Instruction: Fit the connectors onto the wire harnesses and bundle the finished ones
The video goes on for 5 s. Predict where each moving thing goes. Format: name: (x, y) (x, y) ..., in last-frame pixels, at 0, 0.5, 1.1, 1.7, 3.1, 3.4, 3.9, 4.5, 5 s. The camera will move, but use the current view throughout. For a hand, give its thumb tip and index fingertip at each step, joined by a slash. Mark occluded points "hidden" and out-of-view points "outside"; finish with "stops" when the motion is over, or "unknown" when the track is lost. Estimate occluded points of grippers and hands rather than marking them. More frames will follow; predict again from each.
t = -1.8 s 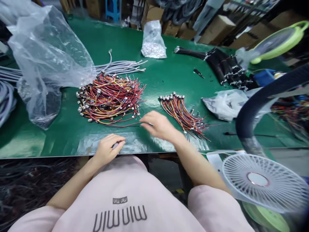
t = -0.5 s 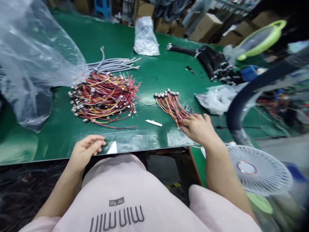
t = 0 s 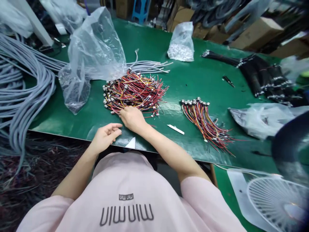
multicolored wire harness: (131, 116) (135, 129) (154, 148) (168, 141) (181, 147) (180, 143) (168, 147) (163, 147) (162, 159)
left hand: (123, 130)/(122, 126) (129, 126)/(131, 118) (148, 160)/(151, 161) (158, 150)/(159, 160) (149, 154)/(143, 159) (148, 144)/(145, 150) (150, 150)/(153, 146) (144, 146)/(148, 143) (143, 151)/(147, 149)
right hand: (119, 114)/(120, 114) (145, 135)/(141, 132) (151, 146)/(150, 146) (174, 137)/(163, 133) (210, 138)/(208, 137) (216, 135)/(217, 130) (155, 151)/(150, 142) (155, 148)/(153, 152) (178, 128)/(176, 127)

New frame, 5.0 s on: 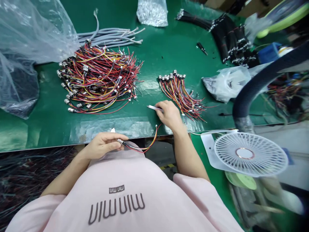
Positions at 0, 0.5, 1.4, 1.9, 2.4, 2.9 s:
white plastic pick tool: (154, 108) (158, 97) stops
multicolored wire harness: (141, 149) (141, 140) (144, 133) (145, 132) (144, 131) (143, 133)
left hand: (122, 144)/(128, 139) (124, 136)/(129, 130) (125, 135)/(131, 127) stops
right hand: (158, 108)/(155, 108) (148, 117)/(145, 118) (133, 133)/(131, 135) (134, 132)/(133, 136) (134, 130)/(132, 133) (136, 131)/(134, 134)

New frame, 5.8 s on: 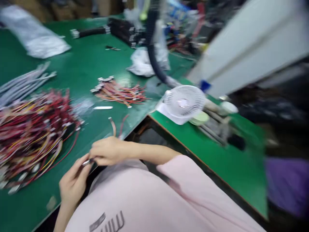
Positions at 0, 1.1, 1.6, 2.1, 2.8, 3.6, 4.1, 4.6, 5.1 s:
multicolored wire harness: (109, 145) (96, 151) (95, 151) (94, 152) (96, 156) (112, 95) hidden hidden hidden
multicolored wire harness: hidden hidden hidden hidden hidden hidden (49, 164) (38, 186) (46, 180)
left hand: (88, 165)/(87, 155) (77, 163)/(86, 160) (75, 163)/(84, 159) (71, 162)/(83, 162) (67, 165)/(76, 157) (76, 162)/(82, 154) (64, 182)/(69, 176) (19, 187)/(32, 186) (22, 188)/(39, 181)
right hand: (92, 159)/(90, 161) (84, 159)/(85, 164) (86, 159)/(86, 163) (81, 161)/(80, 164) (91, 159)/(97, 164) (101, 96)/(105, 94) (46, 164)/(51, 161) (45, 171)/(46, 170) (54, 166)/(55, 164)

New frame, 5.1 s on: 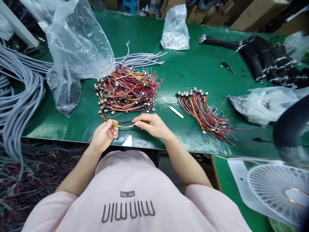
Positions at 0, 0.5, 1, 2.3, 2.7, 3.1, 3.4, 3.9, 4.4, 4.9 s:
multicolored wire harness: (123, 126) (129, 136) (122, 127) (202, 18) (161, 75) (139, 107) (133, 101) (148, 127) (149, 131) (151, 133)
multicolored wire harness: (122, 121) (122, 127) (119, 127) (121, 118) stops
left hand: (113, 118)/(118, 123) (122, 126)/(128, 127) (124, 126)/(126, 131) (105, 115)/(107, 115) (112, 114)/(112, 99) (142, 112)/(143, 120) (137, 106)/(140, 114) (140, 146)/(139, 152) (147, 146)/(152, 150) (151, 135)/(150, 144)
right hand: (135, 123)/(132, 122) (143, 146)/(136, 145) (121, 138)/(115, 120) (201, 32)/(201, 22) unknown

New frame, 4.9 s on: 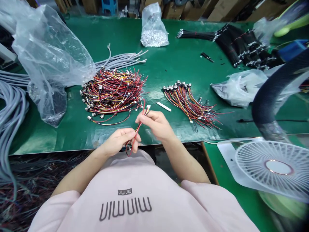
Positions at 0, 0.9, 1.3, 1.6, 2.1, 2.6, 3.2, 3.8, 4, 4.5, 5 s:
multicolored wire harness: (137, 131) (141, 134) (140, 136) (144, 132) stops
left hand: (137, 132)/(139, 142) (133, 140)/(139, 137) (126, 133)/(131, 132) (126, 134)/(129, 130) (126, 136)/(129, 130) (126, 136)/(129, 130) (127, 136)/(129, 131) (127, 137)/(130, 133) stops
right hand: (140, 116)/(138, 122) (165, 121)/(166, 111) (138, 133)/(136, 134) (138, 134)/(136, 136) (133, 134)/(130, 135) (133, 133)/(133, 135) (135, 133)/(133, 136) (136, 134)/(134, 136) (135, 133)/(133, 136) (136, 134)/(134, 136) (133, 135)/(131, 137)

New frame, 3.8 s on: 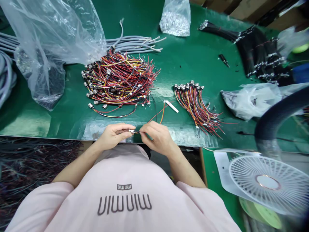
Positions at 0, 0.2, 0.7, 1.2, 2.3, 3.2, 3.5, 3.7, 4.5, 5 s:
multicolored wire harness: (152, 129) (151, 129) (150, 129) (150, 130) (149, 129) (147, 121) (149, 124) (150, 126) stops
left hand: (132, 134)/(135, 129) (132, 134)/(135, 129) (132, 134)/(135, 129) (133, 134)/(136, 131) (133, 135)/(137, 131) (129, 123)/(131, 122) (132, 126)/(132, 124) (133, 130)/(134, 127) stops

